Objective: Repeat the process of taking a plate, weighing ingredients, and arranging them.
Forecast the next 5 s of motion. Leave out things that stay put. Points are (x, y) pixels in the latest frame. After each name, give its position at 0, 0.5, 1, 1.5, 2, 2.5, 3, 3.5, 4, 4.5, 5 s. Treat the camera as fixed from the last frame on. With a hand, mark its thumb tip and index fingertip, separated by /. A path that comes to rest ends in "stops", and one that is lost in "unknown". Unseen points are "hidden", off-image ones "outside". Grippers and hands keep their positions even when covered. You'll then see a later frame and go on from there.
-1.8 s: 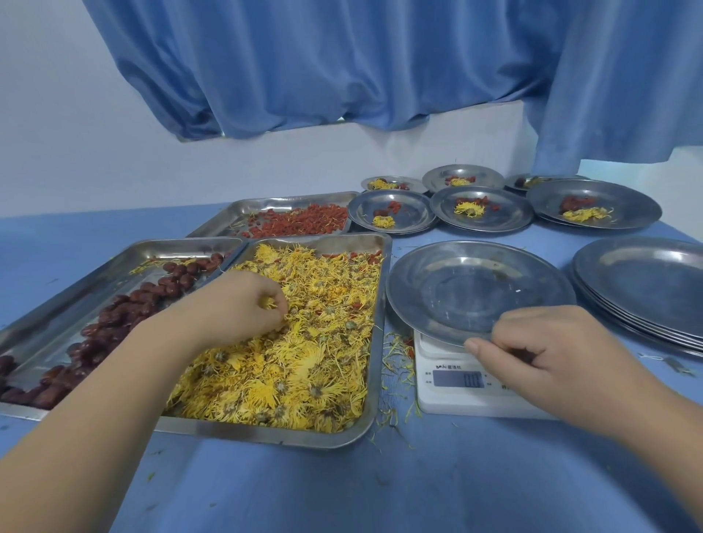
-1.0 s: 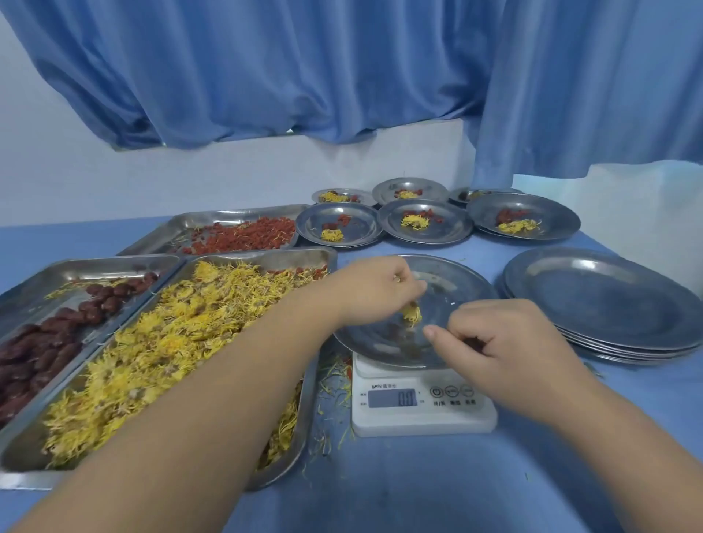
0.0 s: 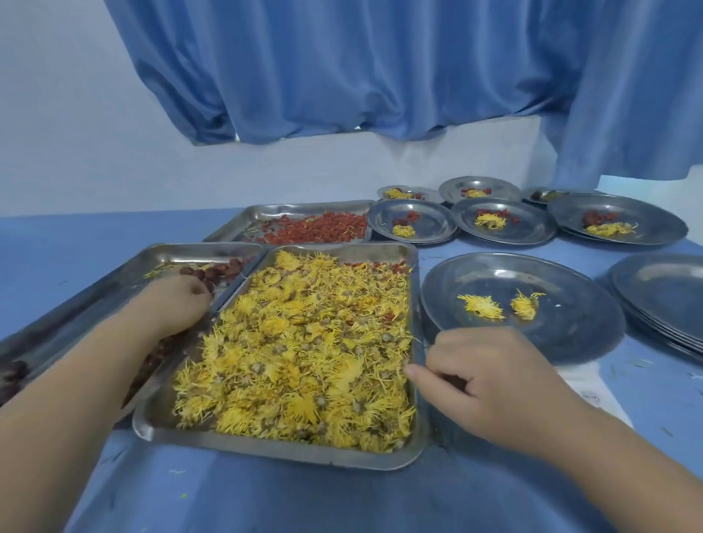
dried red date: hidden hidden (322, 281) (451, 289) (527, 335) stops
left hand: (202, 294)/(206, 307) (181, 314)/(197, 313) (330, 269)/(341, 263) (470, 291)/(478, 283) (343, 218)/(345, 231) (323, 223)/(322, 233) (339, 250)/(334, 252) (324, 247)/(318, 241) (317, 240)/(318, 242) (323, 242)/(320, 240) (321, 226)/(322, 228)
right hand: (411, 362)/(468, 390) (431, 359)/(488, 386) (475, 324)/(536, 360) (551, 274)/(612, 318) (472, 253)/(506, 273) (489, 242)/(519, 257) (487, 238)/(513, 254) (488, 238)/(513, 254) (490, 236)/(516, 253) (493, 232)/(517, 251) (499, 225)/(519, 245)

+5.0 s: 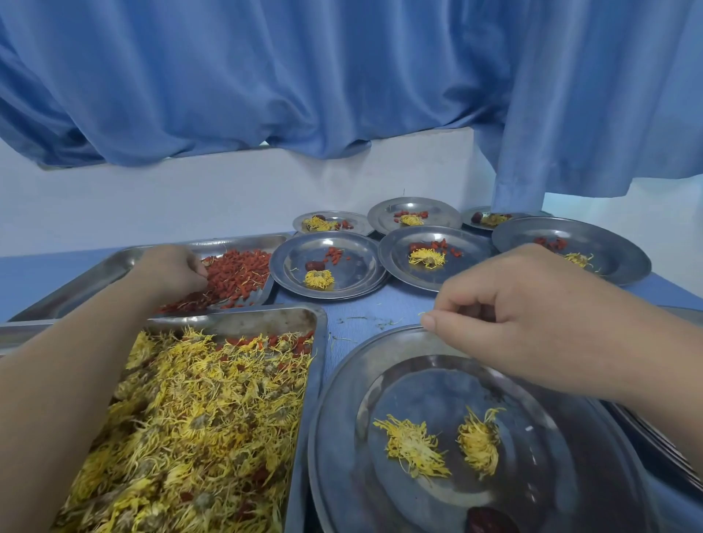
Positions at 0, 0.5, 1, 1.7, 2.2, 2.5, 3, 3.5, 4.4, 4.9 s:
round steel plate: (478, 445) (478, 445) (478, 445) (478, 445) (478, 445) (478, 445) (478, 445) (478, 445) (446, 383) (419, 233)
pair of yellow chrysanthemum flowers: (445, 444) (445, 444) (445, 444) (445, 444) (445, 444) (445, 444) (445, 444) (445, 444) (425, 373) (411, 236)
dried red date: (491, 523) (491, 523) (491, 523) (491, 523) (491, 523) (491, 523) (491, 523) (491, 523) (477, 443) (422, 253)
pinch of red goji berries: hidden (215, 271) (273, 265) (429, 358) (432, 402) (432, 402) (432, 402) (432, 402) (403, 337) (407, 225)
left hand: (200, 282)/(201, 284) (215, 278)/(215, 275) (269, 270)/(273, 261) (436, 350)/(458, 346) (413, 334)/(424, 324) (407, 341)/(425, 337) (403, 338)/(443, 332) (321, 312)/(357, 321) (248, 296)/(305, 295) (239, 220)/(289, 230)
right hand: (423, 315)/(460, 340) (430, 308)/(479, 339) (450, 297)/(504, 339) (695, 504)/outside (679, 497)/outside (659, 508)/outside (665, 509)/outside (652, 475)/outside (594, 429)/(651, 434) (492, 255)/(474, 236)

